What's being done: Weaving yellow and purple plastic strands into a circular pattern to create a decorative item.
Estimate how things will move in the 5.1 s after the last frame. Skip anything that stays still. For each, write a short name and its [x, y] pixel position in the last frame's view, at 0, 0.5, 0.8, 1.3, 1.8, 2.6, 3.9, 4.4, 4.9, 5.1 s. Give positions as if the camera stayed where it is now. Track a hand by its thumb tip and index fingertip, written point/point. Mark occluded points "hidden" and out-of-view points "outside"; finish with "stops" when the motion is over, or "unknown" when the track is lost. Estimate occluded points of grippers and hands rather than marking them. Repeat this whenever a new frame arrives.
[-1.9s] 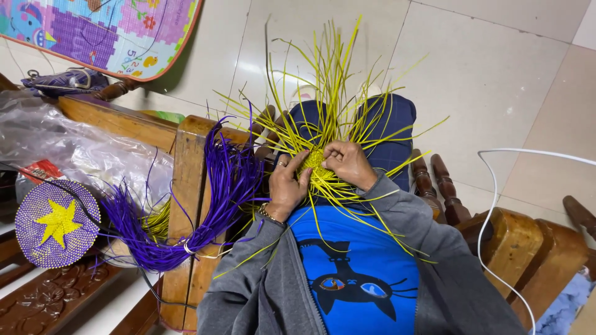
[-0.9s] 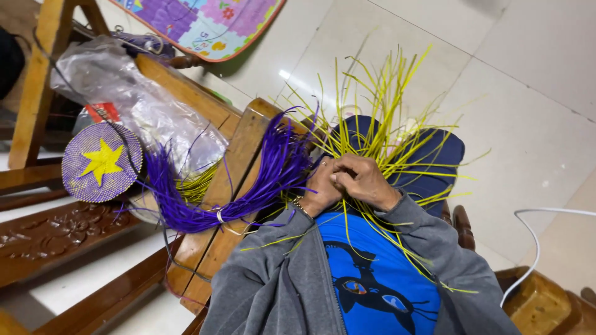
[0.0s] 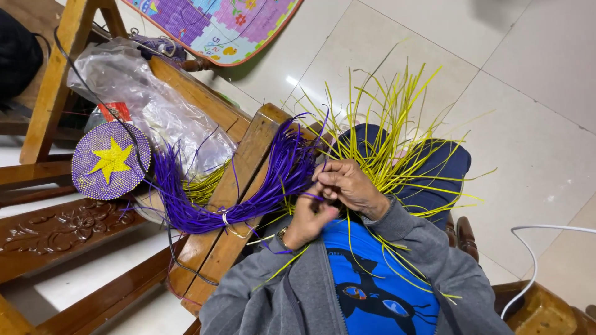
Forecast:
single purple plastic strand: [312, 196] [383, 162] [395, 188] [356, 178] [387, 167] [406, 148] [413, 192] [415, 209] [403, 200] [398, 200]
left hand: [341, 210]/[334, 195] [274, 180]/[296, 171] [365, 219]/[363, 212] [357, 193]/[362, 190] [316, 197]/[321, 196] [379, 189]/[382, 194] [369, 228]/[367, 231] [387, 190]/[407, 186] [386, 195]/[381, 203] [388, 198]/[393, 204]
right hand: [319, 177]/[315, 177] [539, 126]/[529, 129] [449, 137]/[434, 146] [370, 189]/[367, 190] [502, 139]/[489, 137] [420, 142]/[425, 131] [492, 116]/[488, 116] [390, 196]/[392, 202] [401, 191]/[401, 199] [404, 206]/[401, 213]

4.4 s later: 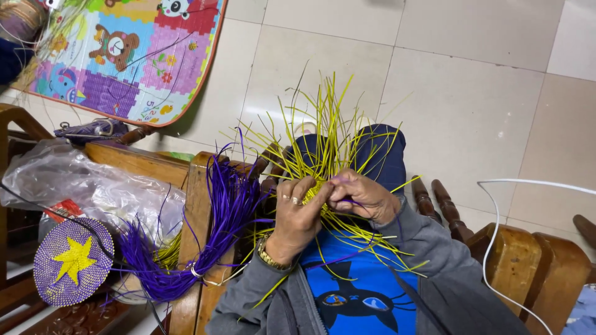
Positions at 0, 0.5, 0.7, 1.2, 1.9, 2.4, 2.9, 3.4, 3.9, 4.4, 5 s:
single purple plastic strand: [352, 202] [340, 198] [334, 200] [333, 203] [333, 190] [311, 186] [310, 185] [307, 187] [311, 186] [305, 183] [302, 194]
left hand: [317, 196]/[332, 186] [319, 201]/[320, 209] [323, 202]/[331, 206] [324, 203]/[330, 201] [315, 197]/[319, 203] [305, 185]/[306, 184] [303, 184]/[300, 188] [303, 191]/[300, 196] [305, 187]/[306, 188] [298, 184]/[301, 189] [298, 186]/[299, 191]
right hand: [331, 197]/[335, 202] [338, 190]/[341, 197] [342, 203]/[343, 210] [342, 203]/[339, 208] [409, 138]/[393, 126] [315, 188]/[311, 193] [313, 197]/[313, 198] [307, 190]/[303, 189] [325, 198]/[321, 197] [309, 180]/[306, 175] [308, 203]/[309, 208]

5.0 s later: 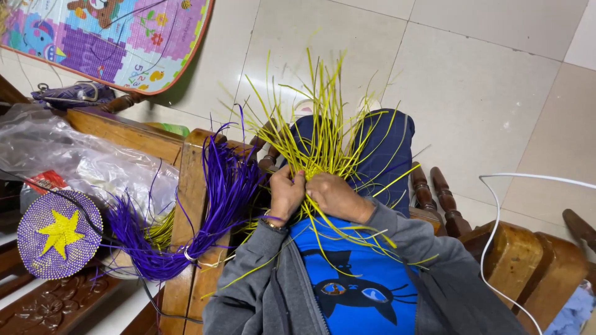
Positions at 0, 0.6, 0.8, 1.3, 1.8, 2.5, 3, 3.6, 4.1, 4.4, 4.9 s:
yellow woven disc with long loose strands: [313, 177] [307, 179] [307, 181] [317, 175] [326, 165] [322, 148] [337, 139] [364, 154] [358, 172] [359, 171] [362, 172]
single purple plastic strand: [304, 180] [300, 181] [310, 186] [321, 165] [322, 161] [319, 150] [325, 142] [354, 147] [355, 164] [357, 163] [364, 164]
left hand: [300, 171]/[301, 176] [300, 166]/[301, 169] [299, 168]/[298, 174] [300, 165]/[304, 170] [309, 159]/[311, 168] [303, 141]/[305, 144] [314, 135]/[313, 134] [339, 148]/[340, 149] [341, 156]/[340, 157] [346, 155]/[344, 149] [352, 155]/[355, 153]
right hand: [311, 190]/[312, 196] [304, 183]/[295, 180] [313, 177]/[311, 179] [394, 119]/[393, 115] [393, 143]/[468, 127] [317, 202]/[326, 198] [395, 163]/[396, 148] [465, 332]/[431, 299] [358, 169]/[357, 164] [362, 167]/[359, 166] [363, 167]/[361, 165]

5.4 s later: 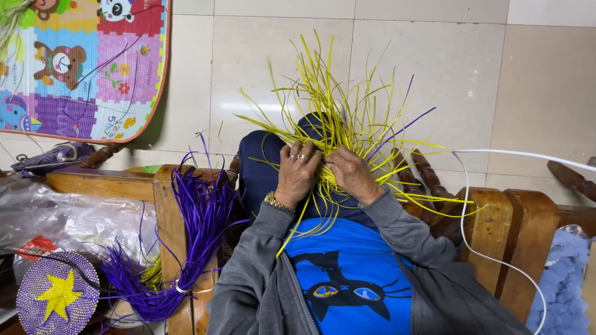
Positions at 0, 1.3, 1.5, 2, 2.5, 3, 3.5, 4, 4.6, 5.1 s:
left hand: [318, 156]/[320, 154] [319, 162]/[315, 170] [322, 160]/[322, 166] stops
right hand: [328, 163]/[326, 162] [330, 166]/[328, 165] [329, 166]/[327, 165] [330, 165]/[333, 168] [330, 161]/[322, 150] [330, 169]/[323, 167] [336, 171]/[335, 174] [321, 153]/[319, 161] [333, 164]/[330, 164] [331, 163]/[324, 157]

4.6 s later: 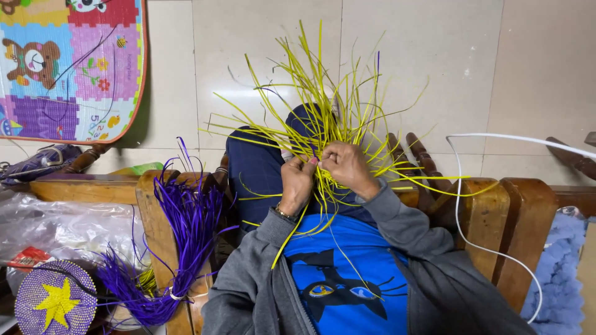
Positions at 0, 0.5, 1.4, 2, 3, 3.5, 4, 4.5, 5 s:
single purple plastic strand: [319, 159] [316, 156] [314, 160] [307, 162] [307, 165] [309, 163] [315, 165] stops
left hand: [314, 159]/[315, 162] [314, 160]/[316, 161] [315, 162]/[313, 157] [296, 162]/[285, 157] [304, 163]/[310, 166] [310, 164]/[312, 162] [312, 163]/[317, 163] [311, 162]/[313, 158] [311, 158]/[314, 158]
right hand: [325, 160]/[321, 159] [322, 159]/[314, 153] [321, 161]/[309, 150] [323, 154]/[309, 149] [321, 180]/[307, 157] [303, 162]/[313, 161] [316, 167]/[314, 168] [312, 156]/[310, 154] [318, 165]/[312, 167]

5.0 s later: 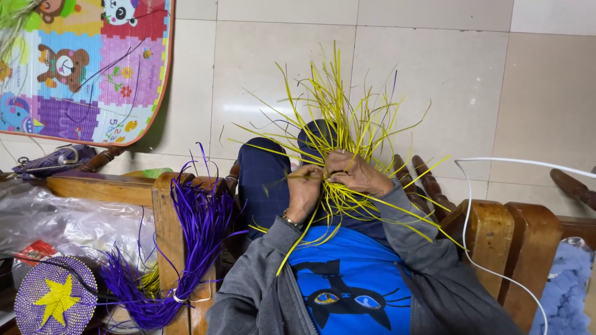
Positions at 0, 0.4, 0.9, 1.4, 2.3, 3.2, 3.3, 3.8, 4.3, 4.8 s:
yellow woven disc with long loose strands: [334, 179] [338, 180] [338, 179] [337, 180] [335, 181] [329, 183] [331, 182] [333, 173] [328, 167] [315, 177]
left hand: [320, 170]/[323, 170] [326, 173]/[325, 176] [320, 174]/[323, 175] [321, 173]/[324, 177] [320, 173]/[324, 171] [320, 170]/[319, 177] [318, 172]/[316, 178] [314, 171]/[317, 173] [313, 167]/[311, 177] [285, 176]/[286, 174]
right hand: [327, 176]/[321, 177] [319, 159]/[322, 164] [323, 158]/[320, 161] [328, 172]/[324, 173] [323, 168]/[316, 162] [314, 204]/[317, 181] [319, 204]/[329, 171] [362, 197]/[353, 184] [384, 179]/[376, 144] [241, 224]/[240, 218]

